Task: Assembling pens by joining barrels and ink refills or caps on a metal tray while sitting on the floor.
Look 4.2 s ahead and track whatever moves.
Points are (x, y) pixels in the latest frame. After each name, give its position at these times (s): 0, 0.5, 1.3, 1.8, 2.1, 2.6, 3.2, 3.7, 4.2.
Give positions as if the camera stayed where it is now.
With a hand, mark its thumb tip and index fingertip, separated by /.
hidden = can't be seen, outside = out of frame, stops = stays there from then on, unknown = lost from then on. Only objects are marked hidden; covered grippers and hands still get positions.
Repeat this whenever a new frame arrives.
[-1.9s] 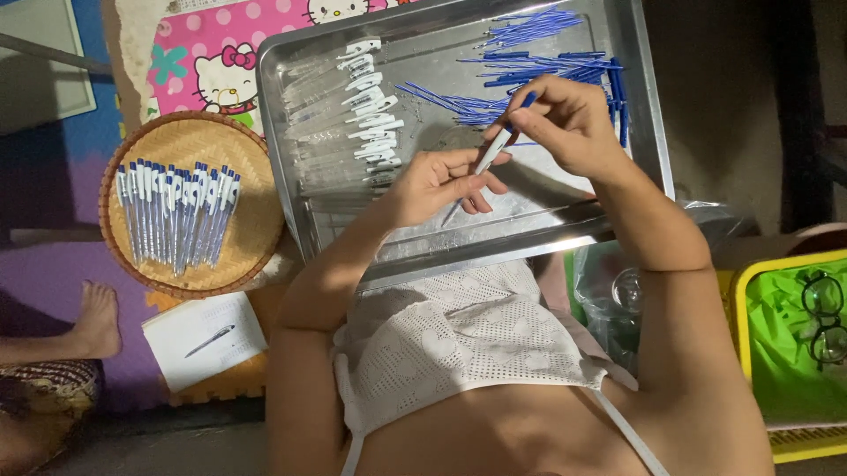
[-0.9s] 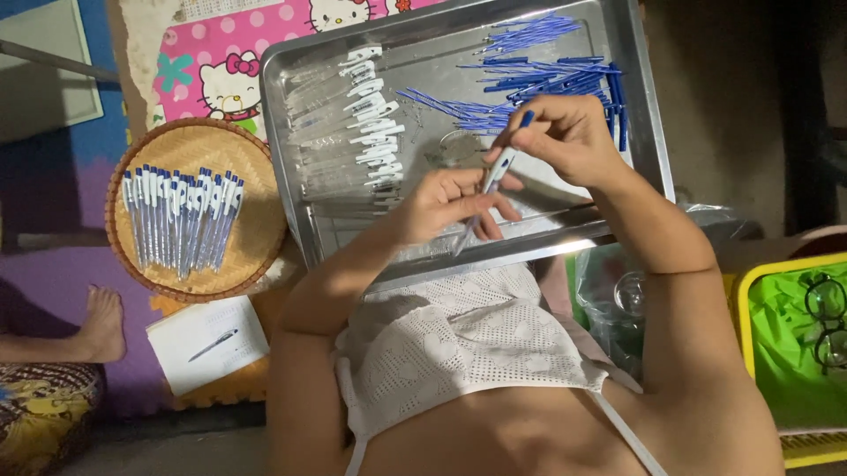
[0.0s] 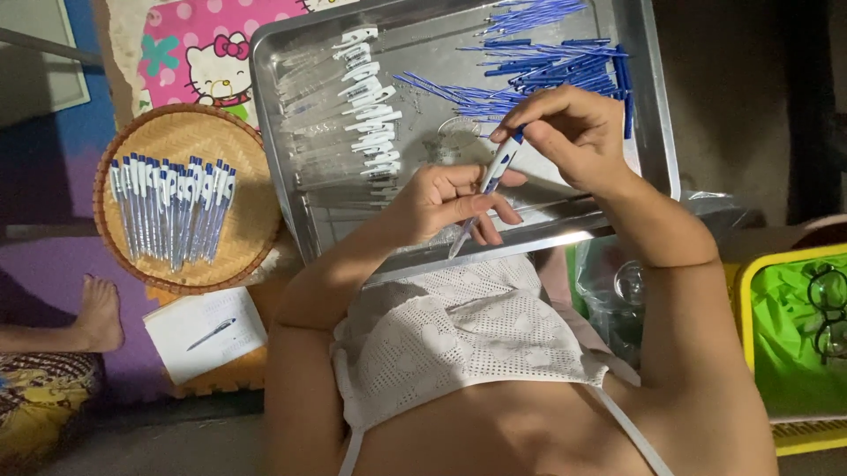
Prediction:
clear pen barrel with white clip: (486, 190) (484, 200) (482, 187) (488, 117) (488, 114) (484, 131) (490, 113) (488, 128) (487, 104)
left hand: (488, 204)/(516, 179) (486, 204)/(512, 188) (486, 197)/(507, 178) (479, 156)/(489, 143) (469, 145)/(471, 127) (476, 146)/(485, 145) (472, 147)/(483, 142) (482, 148)/(490, 154) (475, 138)/(485, 138)
right hand: (526, 131)/(520, 121) (516, 155)/(500, 140) (516, 155)/(495, 128) (472, 127)/(473, 75) (506, 105)/(464, 105) (520, 82)/(482, 128) (467, 135)/(469, 114) (523, 73)/(467, 123) (468, 120)/(457, 94)

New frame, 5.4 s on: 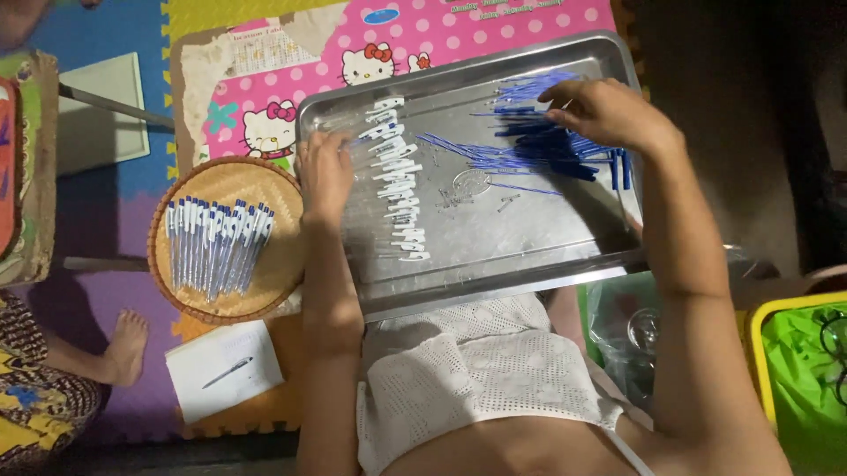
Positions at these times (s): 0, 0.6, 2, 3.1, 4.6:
clear pen barrel with white clip: hidden hidden (358, 156) (358, 156) (385, 125)
thin blue ink refill: hidden hidden (576, 93) (514, 167) (506, 134)
left hand: (343, 154)/(351, 138) (499, 117)/(506, 111) (452, 158)/(456, 141) (456, 188)/(460, 173) (387, 148)/(395, 136)
right hand: (554, 115)/(546, 100) (544, 123)/(550, 106) (578, 99)/(583, 87) (540, 168)/(535, 159) (513, 123)/(496, 129)

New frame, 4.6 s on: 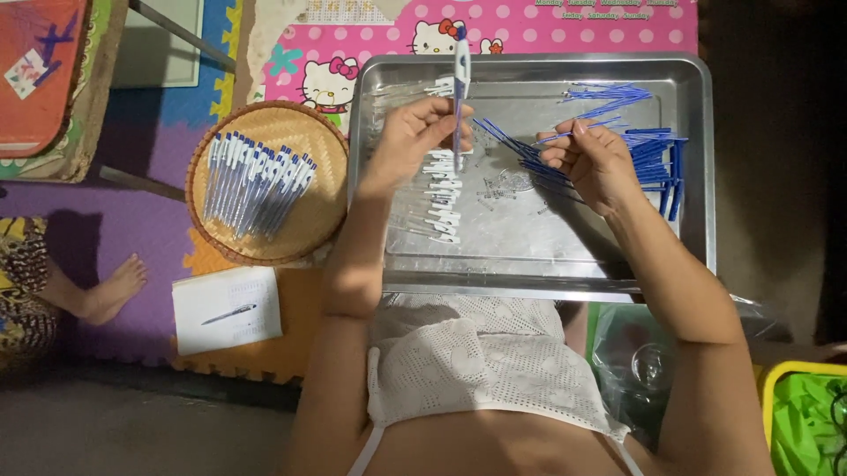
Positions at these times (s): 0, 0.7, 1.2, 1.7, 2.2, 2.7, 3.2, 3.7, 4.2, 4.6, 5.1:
clear pen barrel with white clip: (459, 95) (457, 109) (435, 122) (430, 128) (476, 115) (270, 146) hidden hidden hidden hidden hidden
thin blue ink refill: (572, 132) (573, 133) (569, 134) (568, 134) (564, 141) (561, 126) (577, 116) (579, 126) (605, 116) (638, 100) (621, 105)
left hand: (456, 118)/(465, 109) (442, 114)/(481, 84) (405, 109)/(450, 144) (422, 97)/(439, 145) (478, 128)/(491, 94) (269, 152)/(265, 127) (305, 139)/(310, 109) (367, 137)/(383, 115) (394, 181)/(413, 173) (477, 143)/(488, 125) (491, 151)/(488, 141)
right hand: (583, 122)/(563, 125) (574, 128)/(556, 133) (573, 125)/(553, 131) (571, 124)/(551, 131) (567, 126)/(545, 133) (569, 117)/(555, 121) (584, 108)/(566, 114) (583, 114)/(562, 121) (613, 104)/(590, 107) (645, 93)/(626, 96) (635, 94)/(610, 97)

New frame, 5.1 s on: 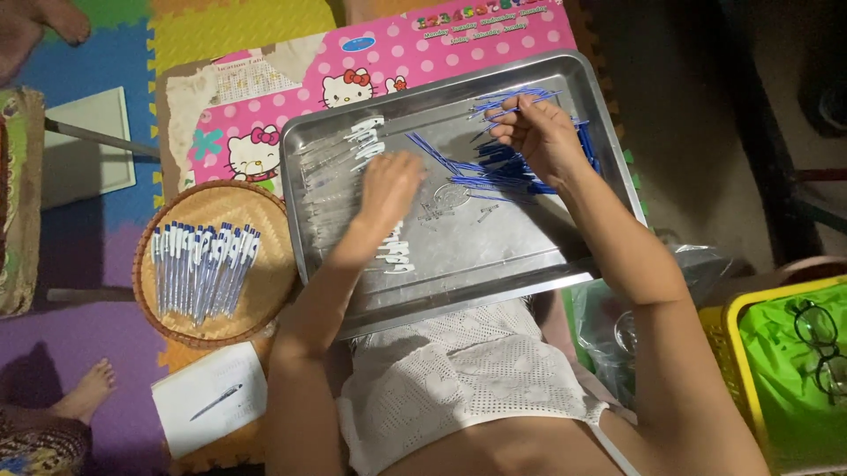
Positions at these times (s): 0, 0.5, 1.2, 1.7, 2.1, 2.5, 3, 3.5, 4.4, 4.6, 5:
thin blue ink refill: (519, 107) (516, 114) (487, 157) (485, 159) (484, 165) (500, 140) hidden hidden hidden hidden hidden
clear pen barrel with white clip: hidden hidden (439, 195) (437, 195) (455, 199) (463, 198) (406, 163) (417, 165) (455, 194) (459, 196) (468, 212)
blue pen plunger: hidden hidden hidden hidden hidden hidden hidden (517, 158) (482, 197) (491, 188) (518, 159)
left hand: (425, 173)/(419, 165) (367, 173)/(368, 160) (453, 196)/(440, 176) (451, 193)/(442, 178) (452, 198)/(451, 181) (455, 212)/(467, 198) (408, 182)/(421, 167) (413, 183)/(429, 166) (446, 209)/(463, 201) (447, 210)/(464, 202) (457, 222)/(479, 219)
right hand: (527, 95)/(508, 102) (521, 102)/(503, 109) (479, 152)/(467, 155) (481, 153)/(470, 158) (474, 175)/(467, 174) (489, 150)/(499, 101) (536, 158)/(530, 150) (542, 165)/(530, 152) (496, 196)/(486, 189) (505, 184)/(492, 173) (532, 151)/(524, 131)

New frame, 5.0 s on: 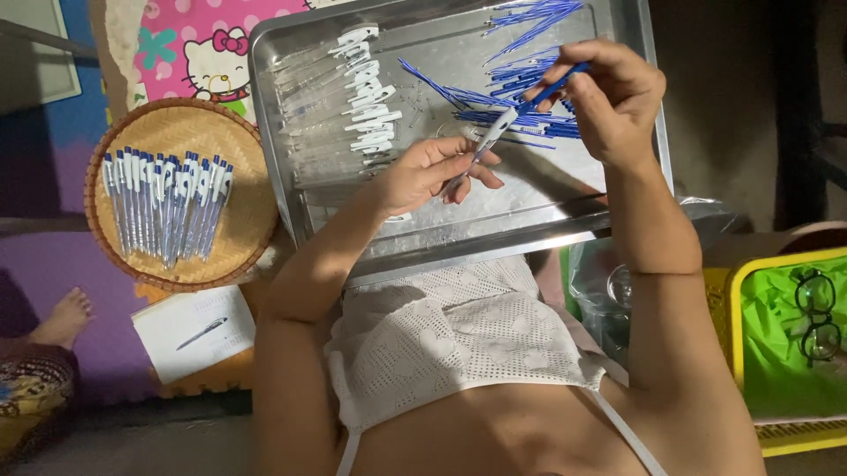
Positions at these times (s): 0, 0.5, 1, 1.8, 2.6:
clear pen barrel with white clip: (480, 151) (482, 152) (481, 150) (481, 148) (491, 116)
blue pen plunger: (551, 89) (543, 93) (529, 91) hidden hidden
left hand: (467, 162)/(491, 159) (469, 164)/(491, 163) (472, 160)/(492, 157) (471, 159)/(494, 154) (478, 160)/(493, 133)
right hand: (570, 78)/(565, 50) (555, 89)/(545, 58) (531, 96)/(521, 62) (514, 120)/(495, 73) (480, 134)/(475, 69)

